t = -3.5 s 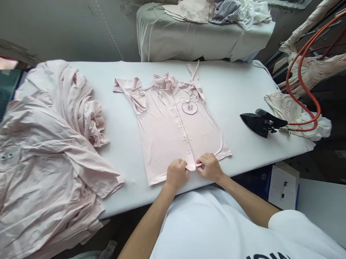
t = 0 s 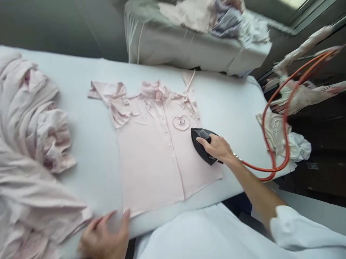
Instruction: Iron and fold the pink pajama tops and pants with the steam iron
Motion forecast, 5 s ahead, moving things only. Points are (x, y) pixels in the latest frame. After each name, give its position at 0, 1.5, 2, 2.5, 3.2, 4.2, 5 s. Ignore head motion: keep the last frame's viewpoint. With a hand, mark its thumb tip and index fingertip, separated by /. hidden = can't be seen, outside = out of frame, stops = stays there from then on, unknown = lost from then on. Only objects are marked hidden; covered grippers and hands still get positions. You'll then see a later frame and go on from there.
pink pajama top with heart pocket: (165, 147) (165, 147) (176, 198) (168, 190) (170, 192) (168, 190) (164, 195)
black steam iron: (204, 145) (255, 130) stops
right hand: (197, 141)/(205, 145) (220, 166)/(224, 169) (236, 152)/(234, 157) (193, 161)/(192, 162) (187, 157)/(184, 157) (183, 151)/(180, 147) (190, 149)/(190, 146)

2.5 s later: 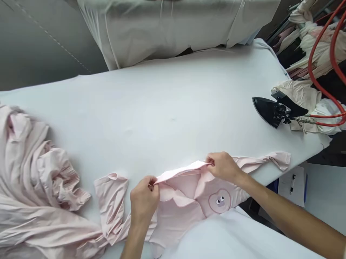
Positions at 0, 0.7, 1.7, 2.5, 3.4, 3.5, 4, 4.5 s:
pink pajama top with heart pocket: (187, 209) (188, 210) (187, 209) (183, 214) (207, 188) (206, 191) (199, 204) (198, 192)
left hand: (159, 183)/(160, 181) (160, 178)/(166, 173) (160, 175)/(158, 171) (156, 176)/(150, 187) (207, 152)/(201, 149) (207, 152)/(200, 149) (187, 154)/(183, 150) (185, 149)/(180, 150)
right hand: (207, 166)/(206, 166) (200, 161)/(195, 161) (194, 156)/(189, 152) (201, 155)/(200, 150) (219, 147)/(222, 152) (218, 148)/(222, 152) (237, 143)/(238, 144) (275, 97)/(278, 102)

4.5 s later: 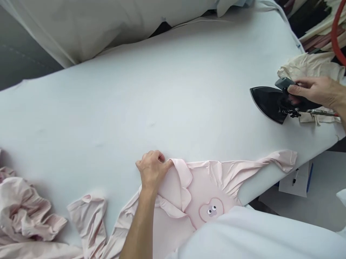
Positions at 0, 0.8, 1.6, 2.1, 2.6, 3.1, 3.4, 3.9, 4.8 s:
pink pajama top with heart pocket: (178, 219) (162, 241) (141, 253) (144, 256) (175, 233) (172, 225) (172, 227) (171, 226) (166, 221)
black steam iron: (278, 103) (183, 168) (169, 209) (132, 203) (217, 126) (216, 121) (216, 121) (216, 121) (190, 138)
left hand: (168, 160)/(162, 162) (146, 176)/(147, 179) (140, 185)/(144, 184) (99, 191)/(103, 186) (161, 178)/(158, 169) (158, 180)/(159, 181) (157, 180)/(159, 182) (154, 180)/(156, 181) (162, 161)/(156, 161)
right hand: (279, 84)/(281, 90) (173, 175)/(187, 170) (156, 236)/(174, 227) (107, 238)/(138, 212) (189, 142)/(192, 131) (177, 169)/(174, 169) (176, 172)/(176, 172) (174, 169)/(173, 169) (191, 154)/(202, 142)

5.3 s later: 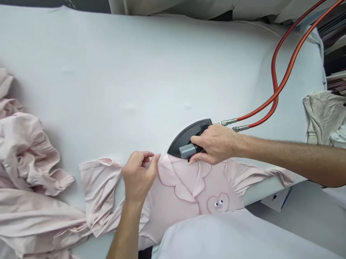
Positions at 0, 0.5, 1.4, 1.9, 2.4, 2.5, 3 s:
pink pajama top with heart pocket: (184, 204) (196, 206) (193, 202) (189, 205) (189, 208) stops
black steam iron: (190, 142) (213, 109) (216, 105) (222, 157) (212, 166) (214, 168) (220, 214)
left hand: (160, 157)/(156, 160) (219, 173)/(211, 172) (194, 147)/(189, 147) (197, 147)/(185, 145) (174, 170)/(168, 181) (171, 193)/(165, 204) (169, 228)/(165, 232)
right hand: (190, 160)/(201, 146) (231, 133)/(229, 132) (209, 91)/(209, 81) (228, 179)/(234, 165) (211, 183)/(220, 171) (211, 186)/(221, 175) (215, 217)/(227, 215)

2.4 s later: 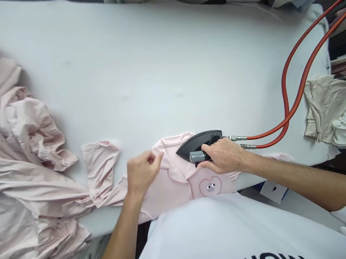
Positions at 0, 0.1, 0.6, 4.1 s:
black steam iron: (200, 147) (202, 149) (207, 190) hidden
pink pajama top with heart pocket: (32, 198) (32, 198) (32, 198) outside
left hand: (164, 151)/(159, 161) (161, 171)/(156, 181) (159, 201)/(157, 206) unknown
right hand: (198, 162)/(209, 153) (197, 165)/(209, 156) (202, 194)/(215, 194) outside

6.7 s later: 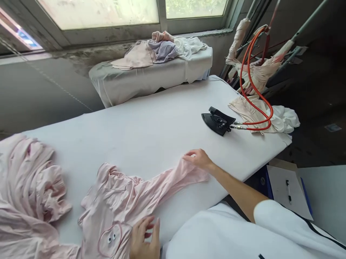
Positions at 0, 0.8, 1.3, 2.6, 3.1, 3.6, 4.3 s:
black steam iron: (217, 122) (217, 122) (217, 122) (217, 122) (217, 122) (217, 122) (205, 134)
pink pajama top with heart pocket: (119, 212) (120, 212) (122, 205) (99, 222) (137, 173) (140, 208) (148, 205)
left hand: (158, 222)/(153, 219) (158, 176)/(156, 176) (124, 204)/(121, 206) unknown
right hand: (187, 163)/(190, 166) (209, 178)/(213, 180) (186, 153)/(188, 151) (155, 183)/(163, 188) (155, 160)/(154, 163) (199, 174)/(192, 168) (202, 138)/(209, 137)

